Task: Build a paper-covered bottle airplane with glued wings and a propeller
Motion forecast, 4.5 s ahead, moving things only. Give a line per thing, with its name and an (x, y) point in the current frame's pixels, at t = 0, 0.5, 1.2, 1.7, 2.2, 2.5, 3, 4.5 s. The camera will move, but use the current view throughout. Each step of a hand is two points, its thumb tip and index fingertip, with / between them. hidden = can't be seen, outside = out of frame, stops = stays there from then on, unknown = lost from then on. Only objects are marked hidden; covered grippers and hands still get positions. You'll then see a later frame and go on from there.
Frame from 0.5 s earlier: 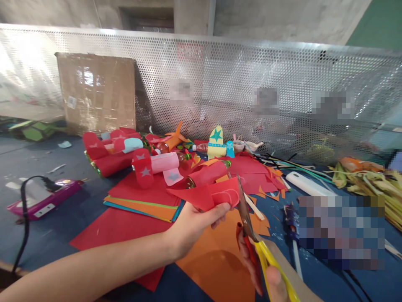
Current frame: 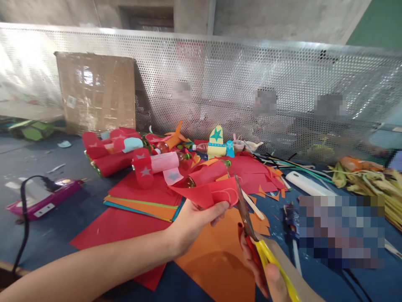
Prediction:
red paper with propeller outline: (207, 193) (207, 191) (192, 187) (193, 191) (194, 190) (194, 189) (195, 178) (205, 171)
left hand: (230, 202)/(220, 214) (227, 200)/(218, 210) (222, 192)/(221, 197) (223, 197)/(221, 208) (223, 198)/(222, 208) (223, 197)/(221, 207) (224, 196)/(219, 201) (225, 191)/(222, 193)

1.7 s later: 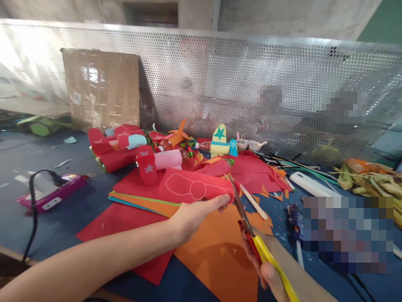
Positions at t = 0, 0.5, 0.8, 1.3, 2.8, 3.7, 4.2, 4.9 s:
red paper with propeller outline: (197, 188) (197, 187) (197, 186) (199, 176) (210, 169) (213, 164) stops
left hand: (228, 195)/(225, 206) (226, 196)/(226, 206) (227, 195)/(225, 205) (228, 194)/(222, 199) (230, 189)/(226, 192) (233, 191)/(227, 197) (234, 193)/(229, 200) (235, 194)/(230, 201)

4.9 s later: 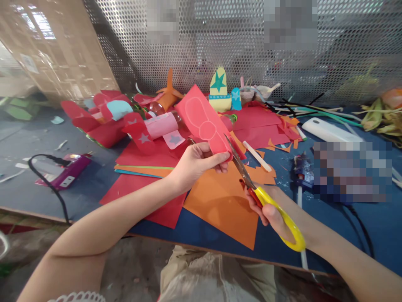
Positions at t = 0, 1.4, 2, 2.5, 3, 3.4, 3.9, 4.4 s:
red paper with propeller outline: (205, 126) (208, 129) (207, 130) (211, 135) (209, 138) (209, 138) (209, 138) (211, 135)
left hand: (233, 155)/(227, 162) (229, 156)/(223, 162) (226, 146)/(224, 160) (234, 155)/(232, 170) (234, 157)/(233, 172) (235, 156)/(232, 172) (234, 156)/(231, 174) (227, 145)/(225, 162)
right hand: (262, 207)/(251, 211) (252, 204)/(261, 211) (257, 201)/(257, 208) unknown

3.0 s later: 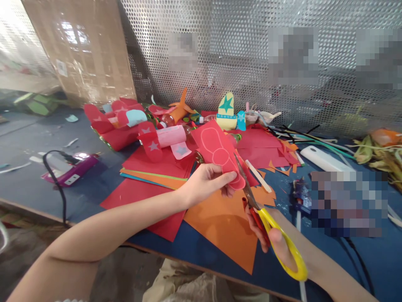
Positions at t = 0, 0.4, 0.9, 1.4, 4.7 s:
red paper with propeller outline: (220, 154) (220, 155) (220, 154) (222, 152) (226, 164)
left hand: (243, 175)/(239, 189) (243, 174)/(238, 189) (243, 174)/(237, 190) (237, 163)/(232, 178) (238, 169)/(231, 176)
right hand: (269, 229)/(251, 229) (265, 228)/(258, 232) (268, 224)/(260, 230) (265, 222)/(262, 230) (266, 233)/(259, 230)

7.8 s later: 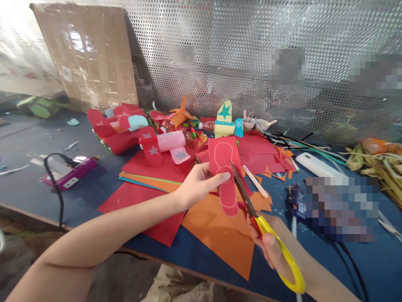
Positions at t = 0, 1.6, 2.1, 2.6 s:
red paper with propeller outline: (225, 172) (232, 182) (234, 185) (235, 184)
left hand: (232, 175)/(230, 176) (238, 177)/(233, 179) (239, 181)/(234, 184) (241, 181)/(236, 185)
right hand: (264, 233)/(262, 240) (272, 244)/(243, 235) (273, 248)/(244, 235) (261, 231)/(261, 242)

